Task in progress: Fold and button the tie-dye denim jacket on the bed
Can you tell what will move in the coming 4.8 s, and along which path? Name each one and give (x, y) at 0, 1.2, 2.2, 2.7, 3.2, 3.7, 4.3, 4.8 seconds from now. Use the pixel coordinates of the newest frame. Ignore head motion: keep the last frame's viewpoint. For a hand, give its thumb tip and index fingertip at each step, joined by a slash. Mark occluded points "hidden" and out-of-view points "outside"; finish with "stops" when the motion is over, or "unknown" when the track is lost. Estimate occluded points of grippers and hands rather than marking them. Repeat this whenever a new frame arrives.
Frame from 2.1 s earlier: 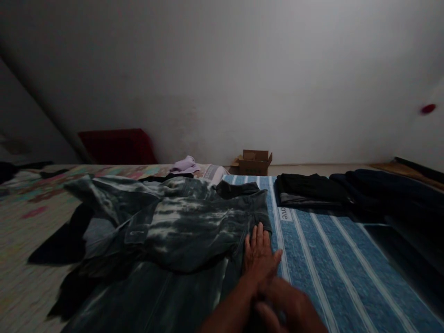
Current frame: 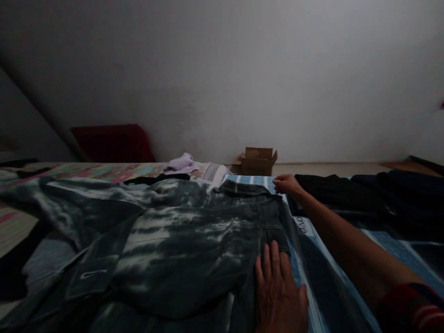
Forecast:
green tie-dye denim jacket: (173, 273) (173, 262) (180, 251) stops
left hand: (299, 288)/(285, 254) (261, 202)/(259, 203) (275, 198)/(271, 192) (275, 193)/(271, 189) (278, 194)/(274, 188) (278, 193)/(274, 192) (273, 196)/(275, 192) (273, 199)/(276, 188)
right hand: (272, 183)/(272, 186) (259, 274)/(257, 252) (258, 272)/(257, 253) stops

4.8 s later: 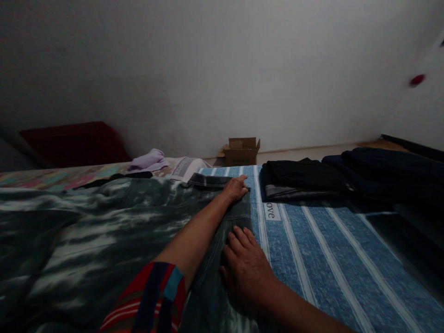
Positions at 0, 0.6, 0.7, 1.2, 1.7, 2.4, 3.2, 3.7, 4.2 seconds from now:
green tie-dye denim jacket: (135, 259) (134, 261) (134, 260) (136, 261) (135, 265) (143, 279) (140, 279) (139, 278) (137, 277)
left hand: (245, 191)/(249, 179) (242, 195)/(240, 188) (241, 195)/(239, 187) (242, 201)/(245, 196) (244, 203)/(245, 200) (246, 206)/(248, 205) (246, 204)/(245, 200) (244, 204)/(245, 197) (246, 200)/(247, 199)
right hand: (219, 268)/(222, 249) (219, 268)/(221, 249) (219, 269)/(221, 249) (220, 268)/(221, 250) (228, 264)/(224, 260) (243, 189)/(247, 189) (244, 187)/(245, 188) (246, 186)/(246, 187) (249, 187)/(246, 187)

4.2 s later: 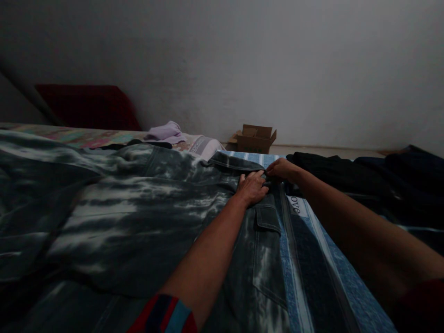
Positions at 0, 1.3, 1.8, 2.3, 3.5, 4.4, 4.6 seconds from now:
green tie-dye denim jacket: (149, 245) (149, 244) (147, 245) (147, 246) (150, 247) (154, 259) (152, 267)
left hand: (267, 188)/(266, 187) (266, 180)/(266, 182) (261, 180)/(256, 181) (256, 179)/(248, 177) (275, 211)/(270, 207) (267, 215)/(263, 201) (260, 214)/(262, 200)

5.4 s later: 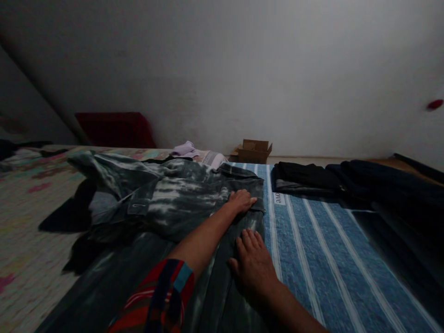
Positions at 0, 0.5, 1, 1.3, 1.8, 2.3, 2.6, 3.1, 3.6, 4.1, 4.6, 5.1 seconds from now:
green tie-dye denim jacket: (184, 229) (189, 225) (191, 239) (185, 249) (177, 270) (173, 281) (169, 276) stops
left hand: (257, 199)/(251, 200) (266, 189)/(260, 184) (254, 215)/(255, 210) (246, 224)/(251, 219) (245, 249)/(250, 241) (247, 256)/(249, 246) (242, 277)/(246, 263) (237, 275)/(245, 263) (235, 268)/(243, 256) (238, 262)/(242, 247) (238, 264)/(244, 250) (237, 268)/(245, 257)
right hand: (229, 260)/(236, 239) (228, 261)/(234, 240) (232, 262)/(237, 242) (230, 276)/(233, 249) outside/(221, 293) outside outside outside outside outside outside outside

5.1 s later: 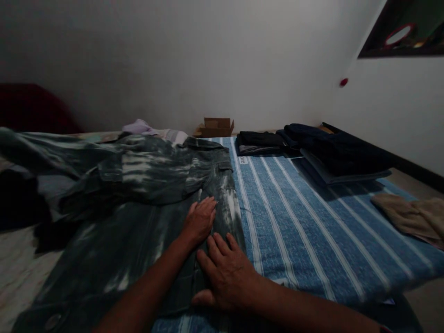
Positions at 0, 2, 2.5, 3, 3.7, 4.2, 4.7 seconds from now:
green tie-dye denim jacket: (153, 208) (153, 208) (149, 218) (139, 210) (151, 198) (156, 196) (156, 195)
left hand: (213, 211)/(219, 204) (185, 211)/(189, 196) (91, 201)/(75, 181) (51, 171)/(50, 185) (5, 131)/(1, 140) (28, 150)/(9, 152) (192, 196)/(199, 194)

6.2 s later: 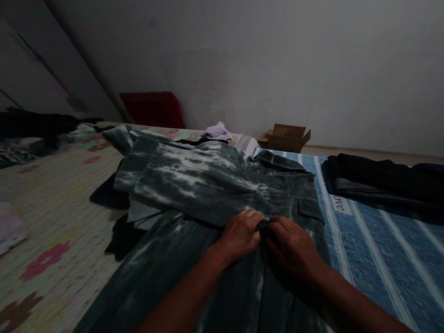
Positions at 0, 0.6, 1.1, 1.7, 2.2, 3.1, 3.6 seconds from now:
left hand: (256, 234)/(266, 225) (253, 235)/(265, 225) (260, 234)/(266, 228) (264, 236)/(265, 239) (263, 238)/(268, 242) (265, 236)/(268, 242) (261, 237)/(266, 239)
right hand: (271, 237)/(269, 236) (273, 235)/(270, 240) (275, 234)/(272, 240) (275, 235)/(272, 241) (273, 236)/(271, 242) (286, 222)/(278, 218) (283, 223)/(276, 222)

